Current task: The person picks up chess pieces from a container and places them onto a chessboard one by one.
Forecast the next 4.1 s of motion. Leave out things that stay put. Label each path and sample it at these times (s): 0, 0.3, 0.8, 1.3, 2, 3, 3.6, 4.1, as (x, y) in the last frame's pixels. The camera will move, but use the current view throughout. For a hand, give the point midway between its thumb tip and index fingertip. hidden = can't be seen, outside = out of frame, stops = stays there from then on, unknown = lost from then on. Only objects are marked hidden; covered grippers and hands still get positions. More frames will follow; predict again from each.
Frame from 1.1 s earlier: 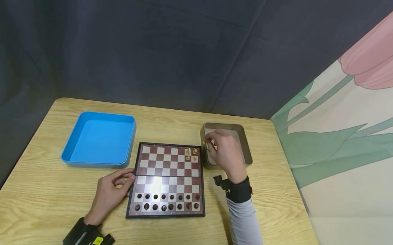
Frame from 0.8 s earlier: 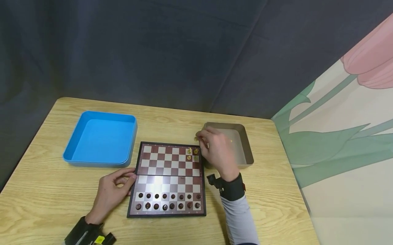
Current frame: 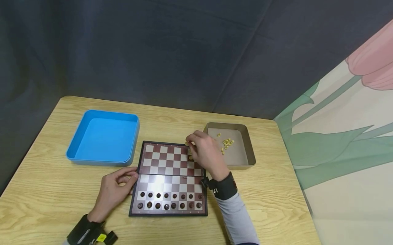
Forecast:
gold chess bishop: (187, 143) (185, 145) (183, 149) stops
right hand: (192, 143) (191, 144) (189, 148) (189, 149) (189, 149) (221, 138) (232, 139) (233, 145)

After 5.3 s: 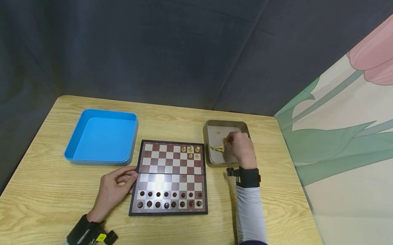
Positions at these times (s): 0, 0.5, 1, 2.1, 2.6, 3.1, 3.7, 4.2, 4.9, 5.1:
gold chess pawn: (225, 141) (223, 138) (210, 140) (187, 151) (185, 153) (184, 155) stops
right hand: (232, 143) (229, 137) (217, 139) (193, 149) (190, 152) (188, 154) (188, 155) (190, 152) (210, 140) (218, 136)

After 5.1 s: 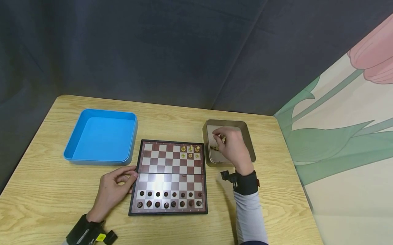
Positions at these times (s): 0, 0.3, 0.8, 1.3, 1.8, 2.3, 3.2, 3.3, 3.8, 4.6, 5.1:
tall gold chess queen: hidden hidden hidden (231, 139) (231, 139) (231, 138) (218, 133) (214, 133) (194, 135) (178, 143) (177, 147)
right hand: (218, 135) (232, 132) (238, 134) (237, 139) (236, 140) (236, 137) (223, 131) (219, 131) (199, 134) (183, 141) (181, 146)

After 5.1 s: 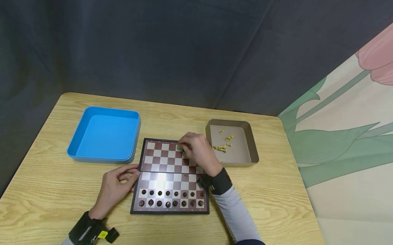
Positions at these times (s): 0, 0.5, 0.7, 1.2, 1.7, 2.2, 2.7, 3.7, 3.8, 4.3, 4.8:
gold chess pawn: (215, 147) (215, 147) (215, 147) (215, 147) (215, 147) (215, 147) (215, 147) (214, 145) (214, 145) (216, 141) (211, 137)
right hand: (184, 145) (183, 146) (183, 146) (184, 146) (202, 135) (225, 132) (222, 140) (221, 147) (221, 147) (221, 140) (216, 138)

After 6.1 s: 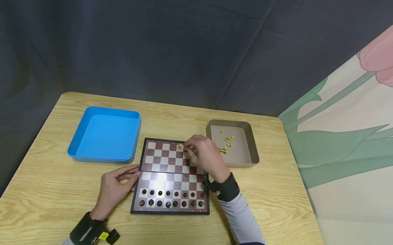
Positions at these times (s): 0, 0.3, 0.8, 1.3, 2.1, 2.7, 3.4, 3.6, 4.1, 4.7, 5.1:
right hand: (189, 148) (187, 150) (185, 152) (184, 153) (184, 154) (202, 144) (223, 147) (225, 149) (222, 151) (223, 152) (221, 148)

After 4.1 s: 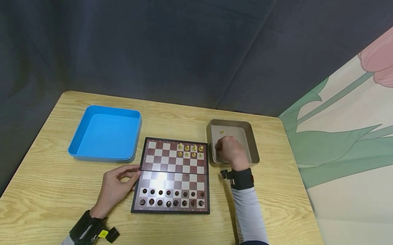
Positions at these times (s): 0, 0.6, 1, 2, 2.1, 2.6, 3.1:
tall gold chess king: (220, 148) (218, 148) (217, 147) (214, 138) (213, 138) (201, 137) (186, 137)
right hand: (222, 151) (223, 152) (221, 147) (219, 137) (218, 137) (207, 136) (193, 136)

